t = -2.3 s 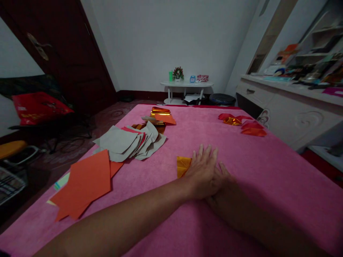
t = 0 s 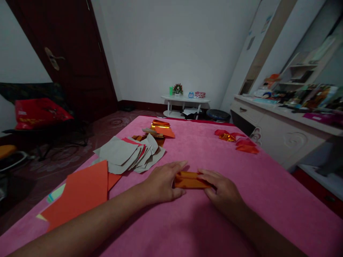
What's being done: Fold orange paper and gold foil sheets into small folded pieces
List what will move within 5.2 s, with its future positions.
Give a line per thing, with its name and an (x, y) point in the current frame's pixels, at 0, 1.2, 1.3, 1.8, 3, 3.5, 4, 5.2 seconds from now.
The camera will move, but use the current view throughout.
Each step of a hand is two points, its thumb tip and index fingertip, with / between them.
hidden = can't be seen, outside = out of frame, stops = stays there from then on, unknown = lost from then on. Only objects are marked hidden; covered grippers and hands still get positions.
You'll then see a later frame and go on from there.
gold foil sheet with grey paper backing: (192, 181) (198, 176) (196, 178) (191, 177) (192, 178) (192, 179) (192, 169) (190, 176)
left hand: (185, 194)/(189, 162) (181, 168)/(183, 163) (184, 172)/(181, 157) (185, 174)/(179, 159) (186, 176)/(181, 161) (186, 175)/(181, 160) (183, 185)/(191, 177) (178, 193)/(180, 190)
right hand: (207, 185)/(197, 174) (216, 179)/(212, 185) (214, 179)/(211, 186) (211, 176)/(209, 171) (209, 177)/(213, 175) (205, 180)/(208, 179) (207, 186)/(207, 186) (202, 195)/(200, 198)

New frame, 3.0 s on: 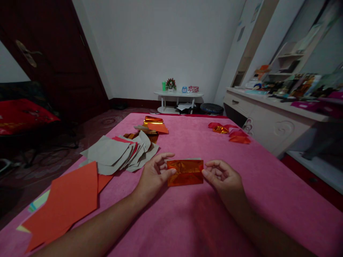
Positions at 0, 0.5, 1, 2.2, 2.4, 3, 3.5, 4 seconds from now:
gold foil sheet with grey paper backing: (185, 172) (186, 173) (186, 163) (184, 171) stops
left hand: (179, 171)/(174, 156) (179, 170)/(175, 155) (178, 180)/(185, 172) (172, 188)/(174, 186) (173, 185)/(173, 187) (173, 173)/(166, 177) (172, 174)/(169, 158) (176, 174)/(171, 151)
right hand: (202, 170)/(207, 167) (199, 173)/(202, 172) (202, 179)/(201, 179) (197, 188)/(195, 191) (197, 184)/(197, 192) (199, 179)/(205, 188) (198, 178)/(198, 164) (194, 173)/(197, 155)

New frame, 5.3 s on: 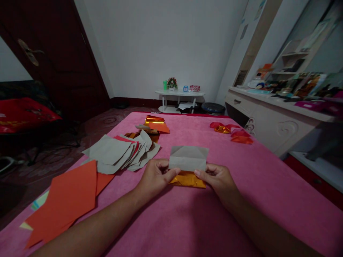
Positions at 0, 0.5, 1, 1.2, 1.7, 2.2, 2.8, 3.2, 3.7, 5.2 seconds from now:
gold foil sheet with grey paper backing: (188, 167) (196, 161) (180, 155) (191, 162) (178, 155) (176, 158) (189, 157) (203, 158) (192, 163) (185, 171)
right hand: (195, 172)/(194, 173) (203, 165)/(199, 164) (196, 169)/(199, 181) (183, 175)/(189, 183) (214, 158)/(209, 176) (192, 173)/(195, 192) (197, 172)/(197, 188) (208, 162)/(209, 173) (210, 162)/(202, 178) (197, 172)/(196, 164)

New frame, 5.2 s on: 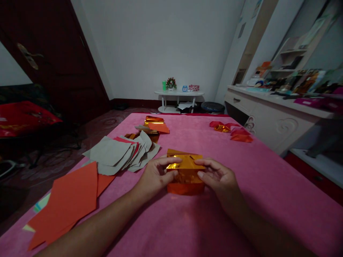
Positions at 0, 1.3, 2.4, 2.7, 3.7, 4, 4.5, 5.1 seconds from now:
left hand: (180, 172)/(183, 162) (178, 166)/(180, 167) (178, 169)/(178, 156) (179, 171)/(180, 167) (177, 172)/(179, 166) (177, 167)/(178, 166) (178, 170)/(179, 173) (179, 172)/(179, 164)
right hand: (197, 172)/(196, 163) (197, 172)/(197, 163) (200, 171)/(201, 160) (200, 171)/(200, 161) (201, 171)/(200, 164) (196, 174)/(194, 168) (199, 171)/(200, 173) (197, 172)/(198, 162)

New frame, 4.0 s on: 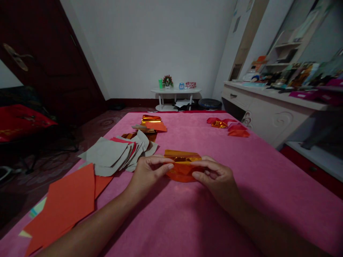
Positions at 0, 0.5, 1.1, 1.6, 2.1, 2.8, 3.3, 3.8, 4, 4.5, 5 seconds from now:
left hand: (174, 165)/(176, 163) (175, 167)/(176, 171) (176, 170)/(177, 161) (176, 169)/(177, 165) (174, 168)/(175, 167) (174, 166)/(173, 165) (174, 167)/(174, 165) (174, 167)/(175, 165) (172, 165)/(175, 161) (176, 169)/(178, 168) (176, 169)/(174, 170)
right hand: (193, 171)/(191, 165) (196, 168)/(198, 169) (194, 169)/(195, 159) (194, 168)/(195, 164) (199, 164)/(196, 161) (201, 166)/(199, 159) (199, 167)/(200, 171) (200, 165)/(203, 169) stops

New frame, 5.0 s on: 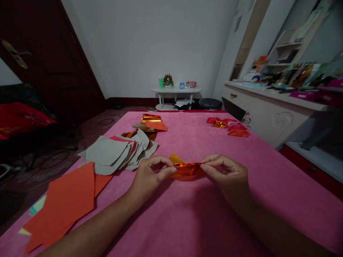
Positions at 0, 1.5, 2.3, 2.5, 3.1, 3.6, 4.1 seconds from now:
gold foil sheet with grey paper backing: (188, 169) (183, 147) (182, 165) (182, 164) (182, 165) (182, 162) (181, 166)
left hand: (176, 169)/(175, 169) (170, 158)/(172, 159) (176, 183)/(176, 182) (184, 193)/(184, 177) (185, 195)/(181, 180) (204, 207)/(193, 181) (177, 185)/(180, 182)
right hand: (203, 164)/(206, 168) (207, 155)/(199, 157) (195, 173)/(195, 176) (198, 176)/(197, 180) (177, 214)/(181, 176) (192, 203)/(192, 174) (199, 179)/(192, 176)

